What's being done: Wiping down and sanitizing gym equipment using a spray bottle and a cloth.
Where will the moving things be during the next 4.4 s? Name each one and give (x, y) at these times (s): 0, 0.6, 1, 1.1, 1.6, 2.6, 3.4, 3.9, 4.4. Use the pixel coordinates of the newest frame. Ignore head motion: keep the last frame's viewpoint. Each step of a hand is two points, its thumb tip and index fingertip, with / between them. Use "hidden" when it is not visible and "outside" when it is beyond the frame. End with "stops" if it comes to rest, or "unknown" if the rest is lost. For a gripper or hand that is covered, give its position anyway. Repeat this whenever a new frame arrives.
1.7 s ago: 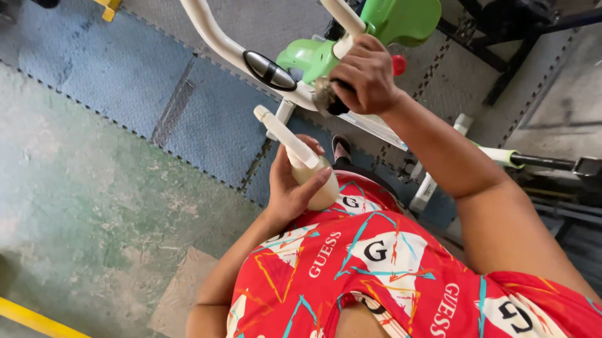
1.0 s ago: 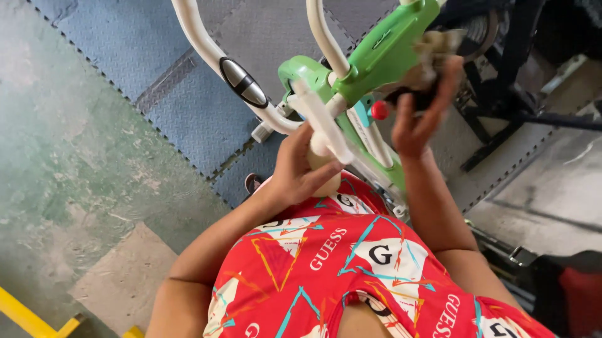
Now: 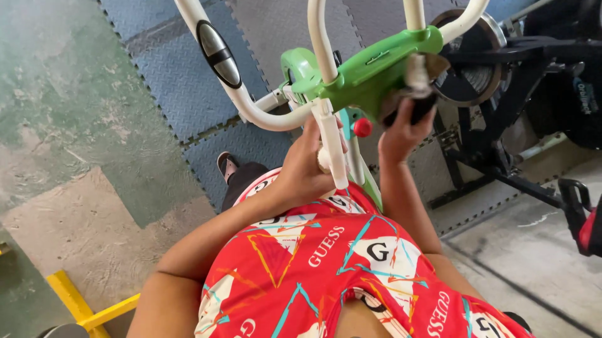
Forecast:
white spray bottle: (330, 155) (341, 154) (326, 173) (315, 176) (227, 169) (175, 135) (191, 110) (195, 83) (174, 38)
dark and khaki cleaning cloth: (414, 89) (396, 61) (347, 75) (372, 68) (280, 116) (209, 36) (196, 12) outside outside
left hand: (350, 173)/(337, 125) (359, 168)/(318, 89) (349, 194)/(332, 112) (341, 206)/(323, 116) (260, 177)/(223, 109) (195, 147)/(154, 78) (209, 124)/(179, 52) (215, 94)/(175, 26) (202, 48)/outside
right hand: (407, 102)/(429, 90) (386, 66)/(403, 43) (350, 85)/(368, 61) (360, 77)/(375, 53) (282, 132)/(291, 99) (203, 42)/(215, 6) (182, 21)/(214, 6) outside outside

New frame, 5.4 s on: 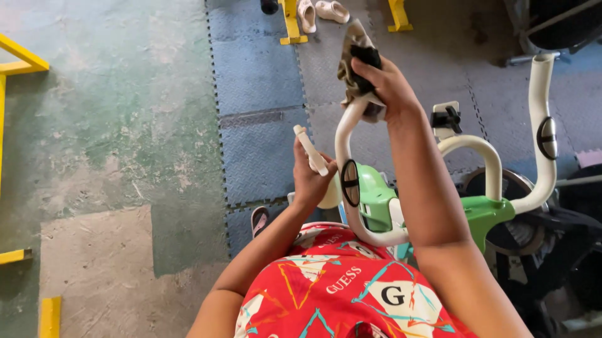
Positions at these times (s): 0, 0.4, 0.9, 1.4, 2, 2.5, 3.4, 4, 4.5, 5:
white spray bottle: (317, 163) (325, 150) (327, 147) (318, 139) (307, 140) (302, 140) (316, 190) (326, 234) (336, 257) (318, 247)
dark and khaki cleaning cloth: (360, 69) (373, 88) (373, 76) (344, 59) (373, 79) (362, 75) (358, 111) (338, 169) (339, 217) (360, 228)
left hand: (333, 163)/(301, 132) (336, 157)/(318, 102) (333, 163)/(335, 103) (321, 156)/(326, 99) (306, 157)/(320, 100) (302, 158)/(312, 100) (329, 206)/(315, 145) (337, 250)/(324, 193) (344, 276)/(333, 226) (326, 265)/(323, 208)
right hand: (355, 61)/(351, 60) (368, 82)/(384, 74) (373, 69)/(368, 74) (351, 75)/(365, 51) (373, 76)/(363, 69) (356, 77)/(370, 75) (346, 115)/(369, 106) (341, 190)/(357, 150) (341, 235)/(353, 213) (354, 234)/(371, 219)

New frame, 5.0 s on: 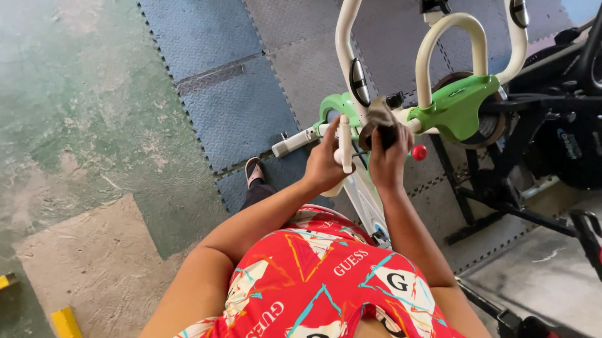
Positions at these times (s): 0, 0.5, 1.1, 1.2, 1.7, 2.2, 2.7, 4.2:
white spray bottle: (343, 153) (329, 121) (311, 73) (309, 65) (314, 69) (314, 118) hidden (424, 162)
dark and khaki cleaning cloth: (379, 124) (347, 66) (338, 8) outside outside (347, 76) (361, 122) (437, 104)
left hand: (354, 167)/(340, 115) (336, 137)/(323, 79) (318, 90)/(317, 28) (317, 83)/(316, 20) (323, 83)/(332, 30) (328, 126)/(339, 110) (355, 118)/(355, 105) (436, 168)/(438, 129)
right hand: (375, 131)/(387, 113) (339, 88)/(365, 53) (331, 23)/outside (335, 2)/outside outside (344, 108)/(371, 58) (376, 140)/(377, 103) (438, 117)/(446, 90)

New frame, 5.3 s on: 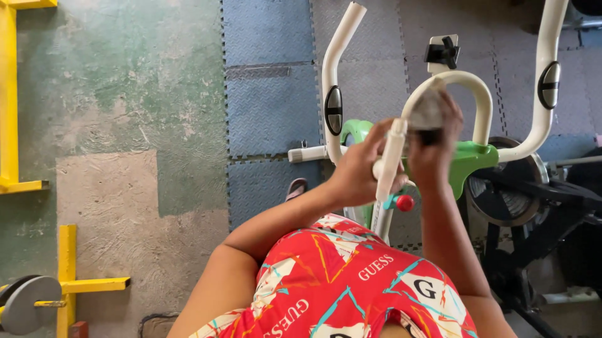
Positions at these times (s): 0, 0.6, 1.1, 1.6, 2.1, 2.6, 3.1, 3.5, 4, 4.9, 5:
white spray bottle: (386, 167) (397, 104) (409, 106) (421, 152) (419, 184) (510, 152) (567, 121) (580, 56) (529, 22) outside outside
dark and khaki cleaning cloth: (426, 115) (411, 73) (503, 104) (462, 146) (449, 169) (500, 142) (538, 121) (579, 99) (545, 29) outside (589, 0)
left hand: (405, 182)/(398, 124) (418, 117)/(421, 59) (433, 129)/(446, 66) (442, 173)/(456, 113) (443, 202)/(453, 147) (522, 167)/(543, 107) (575, 131)/(600, 74) (573, 73)/(594, 34) (527, 41)/outside outside outside
right hand: (408, 128)/(430, 106) (410, 87)/(415, 65) (501, 118)/(515, 94) (459, 172)/(475, 141) (435, 195)/(457, 172) (474, 151)/(514, 152) (536, 120)/(536, 116) (558, 97)/outside (516, 41)/outside outside outside

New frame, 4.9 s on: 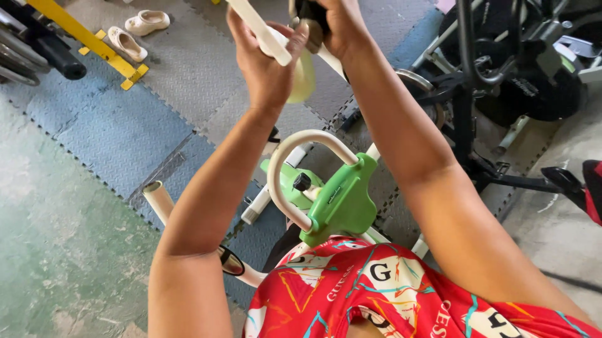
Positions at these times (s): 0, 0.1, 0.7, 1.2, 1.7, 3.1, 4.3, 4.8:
white spray bottle: (282, 52) (285, 49) (284, 281) outside outside outside outside outside
dark and khaki cleaning cloth: (310, 21) (330, 25) (309, 208) (124, 293) outside outside outside outside
left hand: (302, 33)/outside (306, 28)/(249, 1) (306, 275)/(252, 244) outside outside (12, 172)/outside (103, 12)/outside outside
right hand: outside outside (335, 199)/(314, 182) (139, 279)/(111, 268) outside outside outside outside

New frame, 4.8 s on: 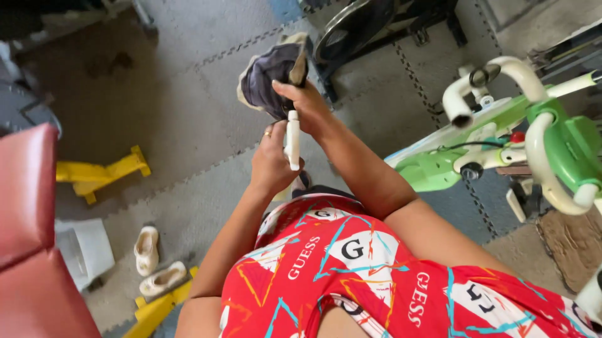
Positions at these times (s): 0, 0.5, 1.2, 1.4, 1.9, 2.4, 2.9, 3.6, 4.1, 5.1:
white spray bottle: (292, 150) (307, 62) outside outside outside outside outside outside outside outside
dark and khaki cleaning cloth: (275, 79) (322, 8) outside outside outside outside outside outside outside outside
left hand: (298, 161)/(286, 124) (314, 72)/(312, 37) outside outside outside outside outside outside outside outside
right hand: (280, 84)/(275, 76) (327, 6)/(325, 2) outside outside outside outside outside outside outside outside

